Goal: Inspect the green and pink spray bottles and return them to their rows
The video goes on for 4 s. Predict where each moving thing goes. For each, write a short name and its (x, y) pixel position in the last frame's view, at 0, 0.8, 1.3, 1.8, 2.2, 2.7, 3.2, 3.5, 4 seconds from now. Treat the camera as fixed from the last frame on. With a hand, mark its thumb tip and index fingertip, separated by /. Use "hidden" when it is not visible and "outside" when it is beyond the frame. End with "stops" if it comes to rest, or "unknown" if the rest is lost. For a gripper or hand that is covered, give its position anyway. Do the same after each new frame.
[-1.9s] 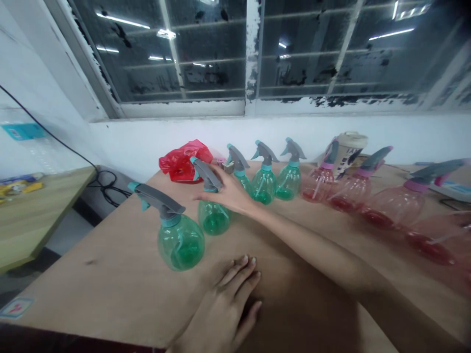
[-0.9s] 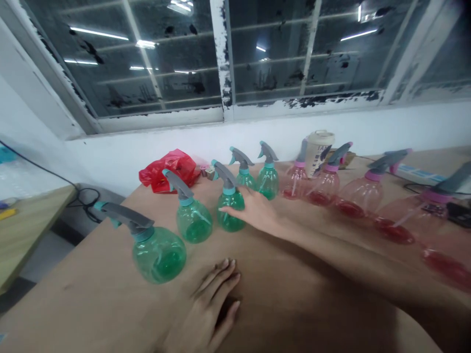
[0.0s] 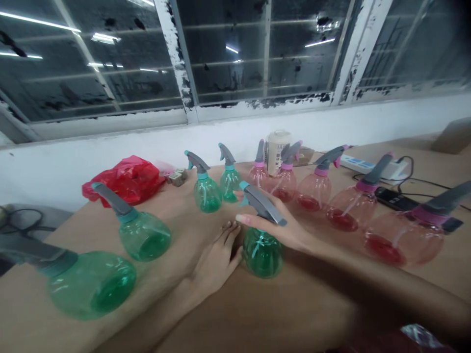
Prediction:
green spray bottle with grey trigger head: (263, 238) (255, 219) (258, 221) stops
right hand: (241, 222)/(238, 195) (241, 204)/(232, 191) (244, 201)/(244, 204) (245, 207)/(237, 197) (245, 204)/(243, 204) (244, 209)/(241, 200) (245, 207)/(242, 203) (245, 205)/(246, 208) (245, 212)/(240, 198)

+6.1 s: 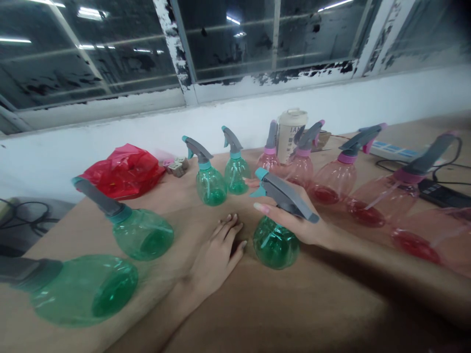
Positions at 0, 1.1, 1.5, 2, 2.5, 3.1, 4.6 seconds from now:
green spray bottle with grey trigger head: (277, 228) (277, 228) (277, 229) (277, 229) (233, 193) (179, 199) (176, 195)
green spray bottle with grey trigger head: (209, 176) (209, 176) (209, 176) (209, 176) (209, 176) (209, 176) (252, 206)
left hand: (243, 243)/(243, 226) (243, 243)/(243, 226) (243, 243)/(243, 225) (244, 244)/(243, 227) (253, 260)/(255, 245) (260, 270)/(258, 251) (255, 264)/(260, 256)
right hand: (257, 211)/(249, 189) (256, 210)/(249, 188) (256, 204)/(256, 202) (256, 208)/(252, 199) (200, 168)/(198, 158) (137, 182)/(144, 178) (242, 217)/(251, 196)

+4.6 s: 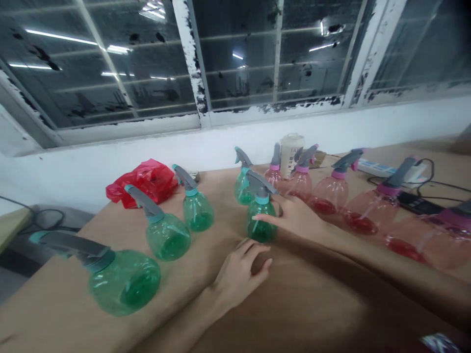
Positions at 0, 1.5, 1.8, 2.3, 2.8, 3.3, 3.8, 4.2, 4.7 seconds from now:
green spray bottle with grey trigger head: (262, 212) (283, 220) (281, 221) (279, 220) (281, 219) (280, 219) (285, 223) stops
left hand: (267, 261)/(271, 255) (245, 238)/(242, 224) (245, 239)/(243, 225) (245, 239)/(243, 226) (246, 240)/(244, 229) stops
right hand: (256, 218)/(261, 203) (265, 198)/(265, 203) (263, 203)/(255, 195) (261, 203)/(255, 195) (264, 197)/(261, 195) (262, 202)/(257, 190) (266, 200)/(268, 203) (266, 203)/(260, 194) (266, 202)/(264, 202)

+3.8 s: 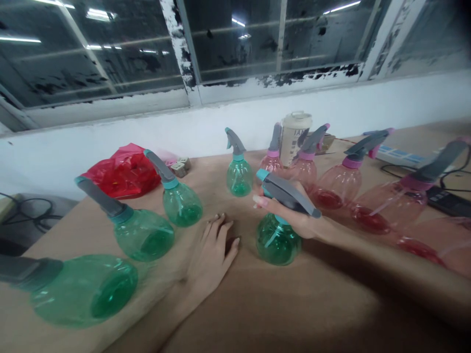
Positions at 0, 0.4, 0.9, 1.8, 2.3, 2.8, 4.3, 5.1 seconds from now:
green spray bottle with grey trigger head: (280, 227) (277, 224) (279, 224) (277, 223) (280, 224) hidden (208, 182) (209, 178)
left hand: (235, 239)/(234, 224) (235, 239)/(234, 226) (236, 239)/(234, 227) (235, 240)/(234, 227) (236, 239)/(234, 227) (236, 240)/(234, 227) (259, 278)/(264, 268) (256, 275)/(260, 255)
right hand: (257, 200)/(260, 202) (256, 204)/(250, 191) (256, 203)/(255, 200) (256, 202)/(252, 194) (257, 202)/(255, 198) unknown

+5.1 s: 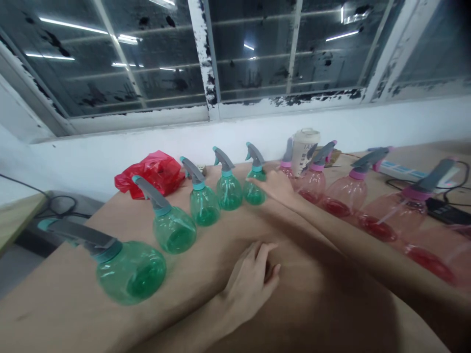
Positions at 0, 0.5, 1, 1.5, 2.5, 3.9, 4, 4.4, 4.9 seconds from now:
green spray bottle with grey trigger head: (255, 179) (290, 217) (292, 217) (292, 214) (293, 216) (299, 218) stops
left hand: (273, 268)/(277, 250) (275, 260)/(268, 248) (274, 260)/(272, 247) (258, 244)/(254, 228) stops
right hand: (248, 178)/(260, 173) (283, 213)/(295, 193) (276, 191)/(270, 183) (275, 193)/(266, 185) (276, 199)/(266, 187) (278, 199)/(277, 198) (279, 198)/(273, 191) (279, 201)/(271, 185) (278, 196)/(280, 200)

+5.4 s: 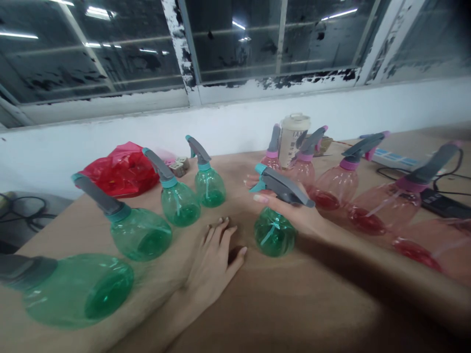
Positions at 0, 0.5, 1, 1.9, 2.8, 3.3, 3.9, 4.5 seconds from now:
green spray bottle with grey trigger head: (276, 220) (278, 221) (278, 219) (245, 184) (235, 170) stops
pink spray bottle with grey trigger head: (271, 160) (271, 160) (271, 160) (271, 160) (271, 160) (269, 169) (268, 174) (276, 215)
left hand: (242, 249)/(237, 230) (241, 249)/(238, 230) (242, 250)/(238, 231) (250, 265)/(246, 245) (248, 263)/(245, 245) (249, 260)/(244, 241) (249, 261)/(245, 241) (249, 255)/(244, 236)
right hand: (254, 201)/(251, 192) (256, 197)/(265, 200) (259, 213)/(262, 195) (234, 196)/(249, 171) (234, 175)/(246, 158) (269, 163)/(283, 153) (263, 168)/(274, 162) (272, 206)/(285, 171)

